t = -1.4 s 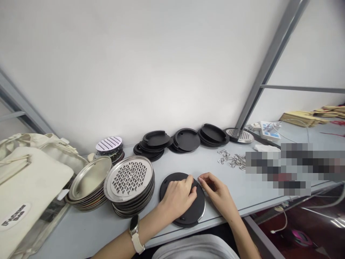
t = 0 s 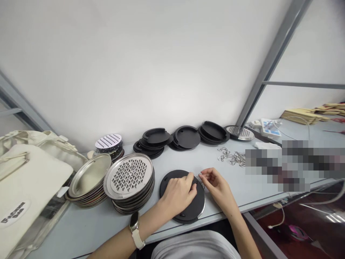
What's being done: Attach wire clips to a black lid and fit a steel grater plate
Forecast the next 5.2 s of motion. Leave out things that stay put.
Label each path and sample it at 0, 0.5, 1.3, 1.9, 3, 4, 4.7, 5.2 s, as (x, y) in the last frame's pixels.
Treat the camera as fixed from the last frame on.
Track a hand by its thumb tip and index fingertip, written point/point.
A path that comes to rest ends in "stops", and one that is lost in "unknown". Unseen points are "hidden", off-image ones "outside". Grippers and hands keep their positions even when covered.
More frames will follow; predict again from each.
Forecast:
left hand: (194, 185)/(192, 182) (194, 186)/(192, 183) (194, 186)/(193, 182) (194, 186)/(193, 180) (194, 185)/(193, 180) (194, 186)/(194, 181) (195, 186)/(193, 183) (222, 197)/(224, 203)
right hand: (201, 175)/(202, 175) (201, 175)/(201, 175) (203, 175)/(202, 175) (200, 177)/(193, 173) (200, 178)/(194, 177) (199, 182)/(195, 178) (199, 180)/(196, 179) (200, 183)/(196, 181)

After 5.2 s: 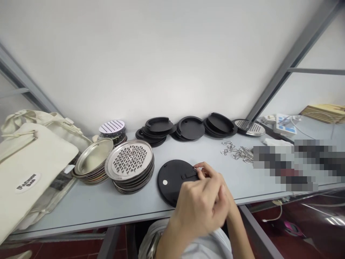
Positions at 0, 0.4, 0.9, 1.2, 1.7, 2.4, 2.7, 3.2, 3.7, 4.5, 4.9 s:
left hand: (220, 188)/(220, 194) (178, 195)/(188, 208) (192, 178)/(192, 175) (195, 178)/(194, 174) (193, 175)/(192, 173) stops
right hand: (199, 173)/(196, 171) (199, 169)/(194, 168) (199, 169)/(195, 167) (200, 168)/(196, 166) (199, 169)/(196, 169) (198, 170)/(196, 170) (199, 170)/(197, 170) (200, 170)/(199, 171) (202, 166)/(201, 168) (200, 168)/(199, 172) (199, 169)/(197, 170)

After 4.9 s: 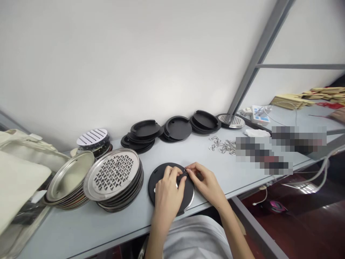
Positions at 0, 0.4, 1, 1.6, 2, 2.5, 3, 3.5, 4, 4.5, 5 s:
right hand: (189, 170)/(187, 172) (189, 171)/(187, 171) (189, 171)/(186, 172) (189, 172)/(186, 173) (189, 173)/(187, 175) (190, 169)/(192, 174) (190, 169)/(191, 175) (188, 169)/(187, 170) (189, 169)/(191, 176) (189, 169)/(191, 178) (188, 168)/(193, 179)

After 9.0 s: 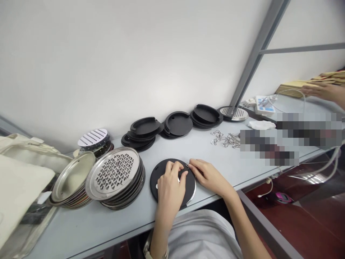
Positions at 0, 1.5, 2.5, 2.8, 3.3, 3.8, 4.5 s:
left hand: (184, 171)/(184, 171) (184, 172)/(189, 161) stops

